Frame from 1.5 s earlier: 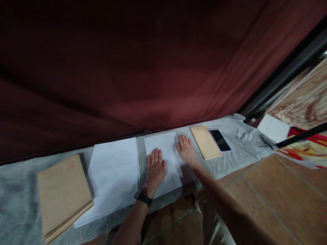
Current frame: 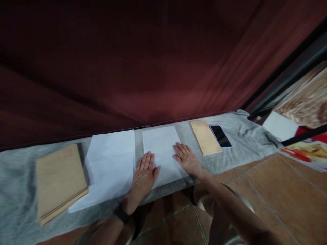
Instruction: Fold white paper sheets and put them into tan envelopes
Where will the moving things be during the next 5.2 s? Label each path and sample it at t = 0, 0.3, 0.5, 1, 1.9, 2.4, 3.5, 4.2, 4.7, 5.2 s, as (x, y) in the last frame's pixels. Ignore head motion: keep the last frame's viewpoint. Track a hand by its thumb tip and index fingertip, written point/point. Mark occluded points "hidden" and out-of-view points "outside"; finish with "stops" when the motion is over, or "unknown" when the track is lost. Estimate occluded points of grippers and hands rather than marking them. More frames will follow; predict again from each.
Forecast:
white paper sheet: (164, 154) (164, 154) (164, 154) (166, 156) (164, 156) (166, 162) (165, 147) (165, 154) (163, 145) (163, 148)
left hand: (157, 169)/(154, 156) (152, 167)/(150, 157) (151, 167)/(150, 157) (148, 166)/(149, 157) (142, 174)/(153, 163) (142, 177)/(156, 171) (149, 152)/(145, 159) (151, 163)/(149, 165) (150, 161)/(147, 160) (149, 157)/(144, 164)
right hand: (175, 157)/(174, 147) (185, 152)/(180, 147) (184, 153)/(181, 148) (184, 155)/(178, 149) (186, 157)/(175, 158) (183, 168)/(177, 167) (180, 147)/(184, 153) (184, 159)/(184, 161) (185, 152)/(183, 153) (181, 150)/(183, 155)

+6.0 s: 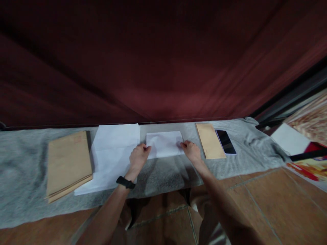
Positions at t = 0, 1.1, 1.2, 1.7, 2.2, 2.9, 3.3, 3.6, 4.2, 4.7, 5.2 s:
left hand: (149, 147)/(147, 150) (149, 145)/(147, 147) (149, 145)/(147, 147) (148, 145)/(145, 144) (168, 150)/(167, 140) (164, 151)/(164, 142) (164, 151)/(163, 143) (163, 151)/(163, 141) (165, 144)/(164, 136) (164, 144)/(160, 134) (158, 142)/(153, 134)
right hand: (181, 144)/(184, 147) (180, 141)/(181, 139) (174, 142)/(175, 138) unknown

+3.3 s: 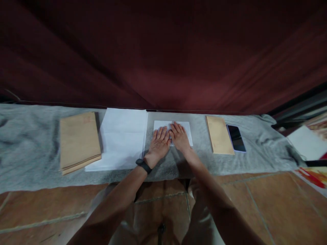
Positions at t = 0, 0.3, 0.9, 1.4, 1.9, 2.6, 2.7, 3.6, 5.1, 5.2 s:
white paper sheet: (173, 133) (173, 133) (173, 133) (173, 133) (173, 133) (171, 134) (171, 134) (172, 133) (184, 127) (185, 124)
left hand: (170, 140)/(169, 132) (170, 140)/(170, 131) (172, 133)/(172, 125) (170, 133)/(167, 123) (165, 131)/(161, 122) (164, 131)/(160, 122) (164, 131)/(160, 122) (168, 136)/(167, 126) (185, 142)/(182, 127) (182, 135)/(181, 125)
right hand: (171, 133)/(171, 125) (172, 131)/(173, 123) (174, 131)/(173, 124) (179, 132)/(181, 124) (186, 131)/(190, 124) (174, 135)/(175, 127) (175, 135)/(176, 127) (180, 134)/(183, 126) (196, 123)/(196, 123) (198, 121)/(194, 121)

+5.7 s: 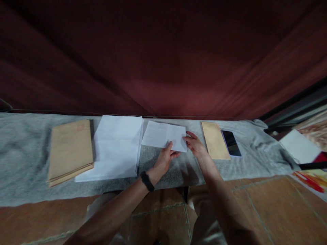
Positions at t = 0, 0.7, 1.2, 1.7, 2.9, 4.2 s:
white paper sheet: (165, 136) (166, 145) stops
left hand: (172, 142)/(177, 142) (174, 151)/(172, 140) (171, 152)/(173, 140) (166, 146)/(167, 137) (151, 142)/(156, 135) (168, 145)/(166, 135)
right hand: (183, 137)/(185, 132) (186, 146)/(184, 136) (167, 142)/(163, 137) (168, 143)/(164, 136) (168, 146)/(166, 139) (177, 144)/(178, 136)

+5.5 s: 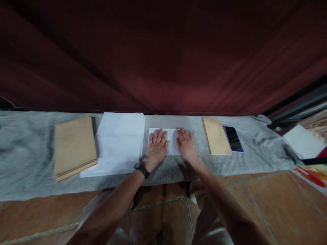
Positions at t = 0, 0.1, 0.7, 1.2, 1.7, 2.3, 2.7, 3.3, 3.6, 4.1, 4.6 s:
left hand: (167, 142)/(166, 132) (166, 142)/(166, 133) (163, 140)/(161, 131) (163, 140)/(159, 130) (163, 140)/(159, 130) (164, 140)/(159, 130) (161, 139)/(155, 130) (173, 144)/(169, 133) (170, 144)/(166, 134) (162, 143)/(159, 133) (173, 153)/(173, 142)
right hand: (177, 139)/(177, 132) (172, 141)/(170, 133) (170, 141)/(170, 133) (179, 140)/(181, 131) (187, 138)/(188, 136) (184, 141)/(181, 141) (184, 142)/(180, 141) (184, 142)/(181, 142) stops

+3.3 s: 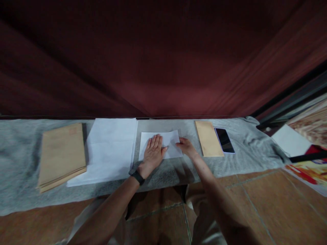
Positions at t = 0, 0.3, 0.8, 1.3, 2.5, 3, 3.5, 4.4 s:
white paper sheet: (160, 145) (160, 145) (161, 145) (162, 145) (172, 121) (157, 151) (159, 148) (159, 145)
left hand: (165, 148)/(161, 138) (163, 149)/(159, 138) (155, 148)/(152, 138) (166, 158)/(166, 146) (148, 135)/(144, 123) (157, 144)/(159, 137) (158, 167)/(165, 155) (147, 146)/(145, 152)
right hand: (177, 146)/(174, 145) (177, 146)/(174, 147) (178, 147)/(175, 147) (179, 146)/(175, 147) (189, 130)/(186, 127) (159, 171)/(154, 169) (168, 163)/(165, 165) (170, 144)/(170, 149)

